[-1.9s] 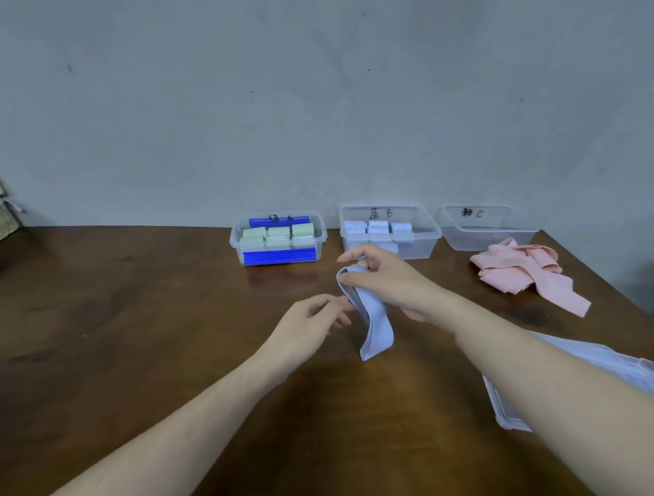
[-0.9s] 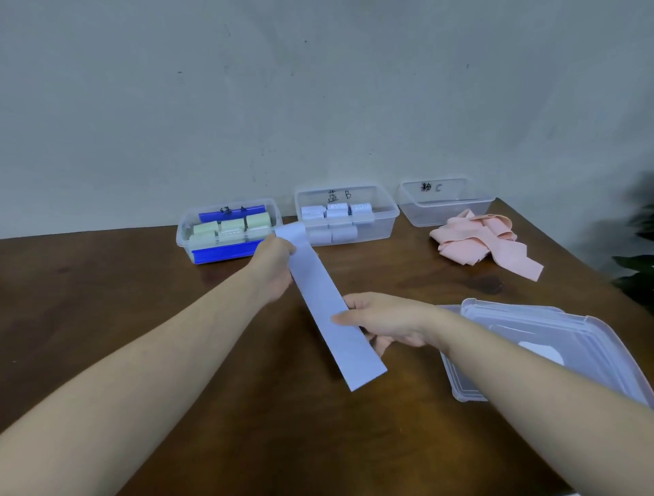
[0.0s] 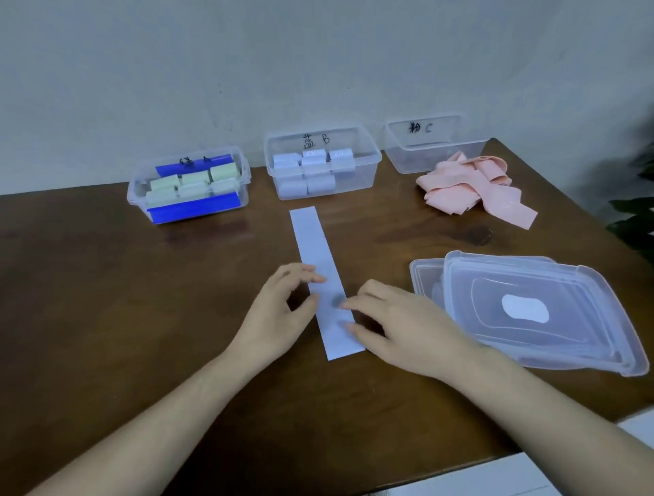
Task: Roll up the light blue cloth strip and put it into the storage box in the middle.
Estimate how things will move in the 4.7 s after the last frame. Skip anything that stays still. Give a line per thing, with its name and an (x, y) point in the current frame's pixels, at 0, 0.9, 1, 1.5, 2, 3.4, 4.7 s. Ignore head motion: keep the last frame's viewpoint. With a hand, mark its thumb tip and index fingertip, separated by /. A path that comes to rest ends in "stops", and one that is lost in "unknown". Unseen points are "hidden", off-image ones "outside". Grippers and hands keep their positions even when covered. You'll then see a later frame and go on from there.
light blue cloth strip: (325, 282) (323, 295) (323, 297) (322, 294) (321, 292) (319, 281) (322, 301)
left hand: (317, 298)/(326, 282) (325, 373)/(329, 370) (328, 377)/(331, 373) (324, 366)/(330, 364) (326, 367)/(334, 358) (320, 350)/(326, 339) (322, 366)/(329, 358)
right hand: (346, 321)/(335, 300) (347, 375)/(341, 370) (346, 378)/(341, 372) (345, 368)/(341, 366) (344, 370)/(336, 360) (342, 351)/(333, 340) (346, 374)/(336, 360)

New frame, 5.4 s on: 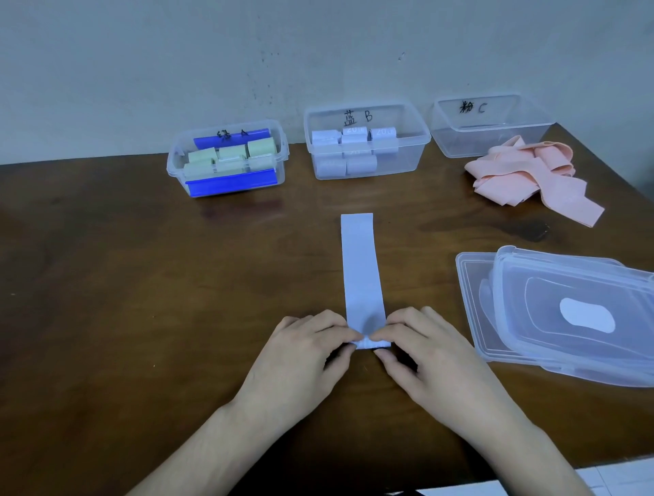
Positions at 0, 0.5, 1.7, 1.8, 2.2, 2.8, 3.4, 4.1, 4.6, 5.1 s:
light blue cloth strip: (362, 283) (362, 279) (368, 312) (368, 312) (367, 309) (368, 303) (367, 295) (367, 289) (367, 287) (369, 334)
left hand: (354, 344)/(363, 339) (350, 340)/(360, 329) (360, 374)/(367, 367) (360, 370)/(367, 362) (363, 366)/(364, 355) (359, 360)/(364, 343) (356, 343)/(364, 327) (351, 333)/(361, 317) (360, 321)/(363, 304) (362, 375)/(368, 357)
right hand: (383, 354)/(375, 340) (382, 342)/(370, 328) (384, 374)/(369, 364) (384, 373)/(369, 358) (384, 367)/(370, 357) (384, 353)/(370, 342) (379, 344)/(372, 329) (376, 329)/(368, 316) (378, 326)/(370, 309) (383, 375)/(370, 355)

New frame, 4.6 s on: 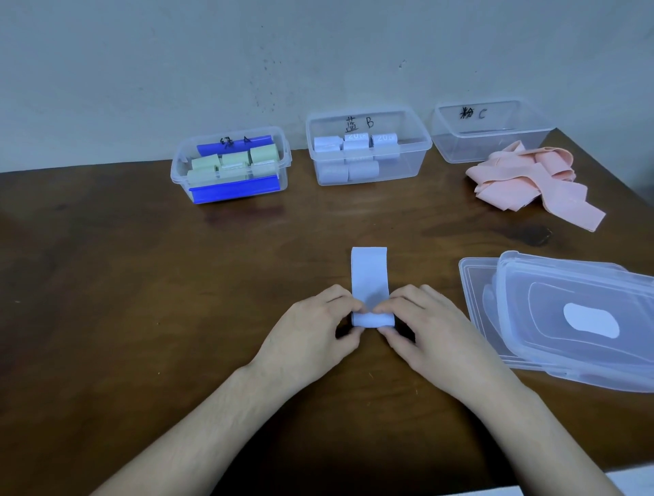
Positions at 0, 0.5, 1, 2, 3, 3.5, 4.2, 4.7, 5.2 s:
light blue cloth strip: (371, 292) (374, 339) (374, 335) (374, 322) (373, 307) (373, 305) (335, 295) (343, 260) (411, 179)
left hand: (364, 327)/(367, 310) (368, 381)/(372, 363) (366, 380)/(373, 362) (362, 338)/(372, 320) (358, 318)/(366, 306) (357, 314)/(366, 296) (332, 293)/(337, 279) (348, 253)/(355, 241) (414, 190)/(406, 182)
right hand: (382, 332)/(375, 315) (389, 381)/(375, 361) (388, 371)/(377, 355) (384, 352)/(378, 329) (381, 321)/(372, 297) (373, 314)/(367, 294) (319, 331)/(341, 265) (328, 281)/(339, 235) (410, 202)/(419, 171)

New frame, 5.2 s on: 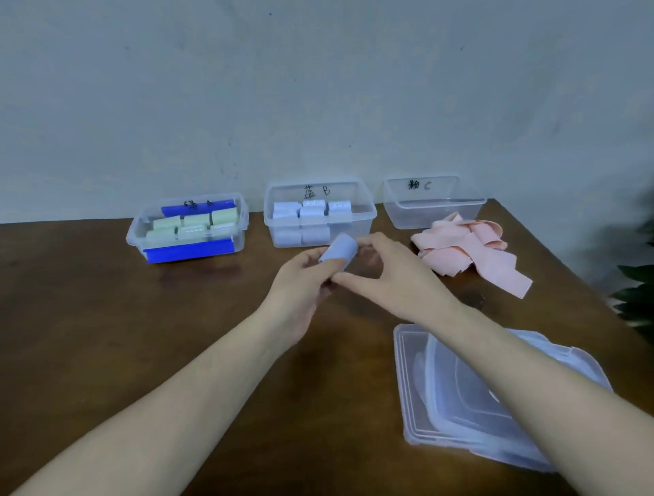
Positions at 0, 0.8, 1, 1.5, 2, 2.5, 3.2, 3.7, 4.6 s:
light blue cloth strip: (340, 252) (344, 197) (340, 190) (335, 204) (333, 214) (336, 214) (336, 214) (341, 225) (341, 225)
pink cloth strip: (482, 256) (482, 256) (482, 256) (482, 256) (482, 256) (482, 256) (482, 256) (485, 251) (488, 242)
left hand: (343, 262)/(340, 253) (336, 207)/(337, 193) (334, 200)/(333, 179) (328, 200)/(334, 198) (324, 211)/(326, 211) (326, 208)/(327, 210) (327, 209)/(331, 206) (336, 191)/(342, 192) (417, 274)/(421, 268)
right hand: (334, 275)/(346, 246) (348, 209)/(344, 199) (343, 199)/(337, 191) (349, 216)/(344, 210) (343, 219)/(339, 220) (347, 216)/(342, 219) (346, 216)/(340, 216) (355, 193)/(357, 201) (457, 267)/(444, 245)

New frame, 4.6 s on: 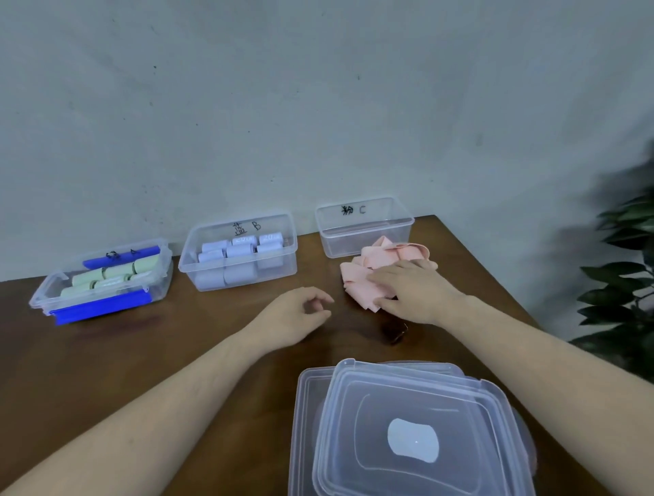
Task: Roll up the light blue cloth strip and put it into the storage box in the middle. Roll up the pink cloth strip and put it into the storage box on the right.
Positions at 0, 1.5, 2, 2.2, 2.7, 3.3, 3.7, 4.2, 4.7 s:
pink cloth strip: (401, 268) (148, 353) (84, 368) (90, 379) (98, 416) (108, 404) (127, 378) (131, 360) (127, 383)
left hand: (329, 310)/(335, 302) (158, 320)/(174, 309) (66, 324)/(86, 322) (76, 367)/(98, 341) (50, 383)/(81, 361) (51, 408)/(84, 386) (52, 364)/(82, 358) (58, 348)/(79, 344) (74, 342)/(94, 345)
right hand: (376, 296)/(365, 272) (133, 289)/(91, 275) (156, 330)/(150, 339) (180, 319)/(157, 333) (199, 393)/(201, 378) (208, 378)/(220, 380) (225, 358)/(224, 348) (245, 348)/(244, 338) (215, 376)/(214, 376)

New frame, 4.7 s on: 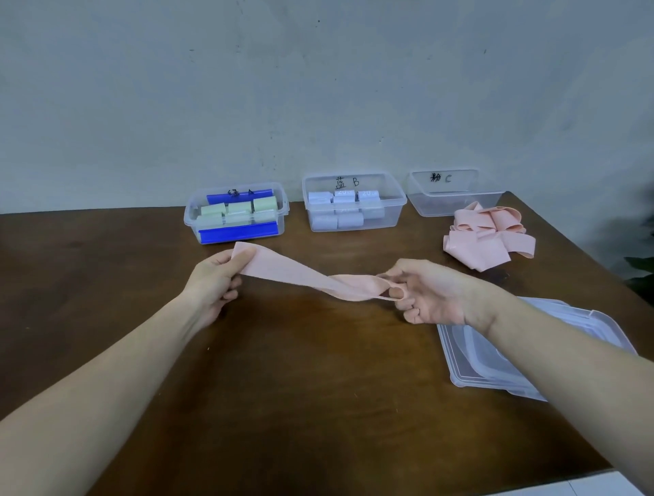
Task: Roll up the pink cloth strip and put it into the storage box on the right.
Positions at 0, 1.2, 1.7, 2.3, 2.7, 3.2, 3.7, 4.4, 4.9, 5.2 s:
pink cloth strip: (319, 279) (327, 265) (334, 279) (343, 310) (343, 322) (339, 319) (339, 330) (338, 341) stops
left hand: (252, 250)/(259, 256) (250, 255)/(255, 256) (287, 239)/(291, 238) (296, 265)/(310, 237) (325, 315)/(339, 309) (377, 401)/(372, 381) (367, 413)/(366, 410) (364, 433)/(364, 426) (359, 430)/(357, 422) (357, 421)/(359, 418)
right hand: (384, 283)/(376, 286) (401, 257)/(391, 248) (389, 291)/(371, 285) (378, 352)/(364, 339) (372, 360)/(360, 343) (381, 385)/(368, 372) (378, 412)/(362, 396) (373, 425)/(354, 415) (373, 431)/(360, 418) (373, 418)/(363, 414)

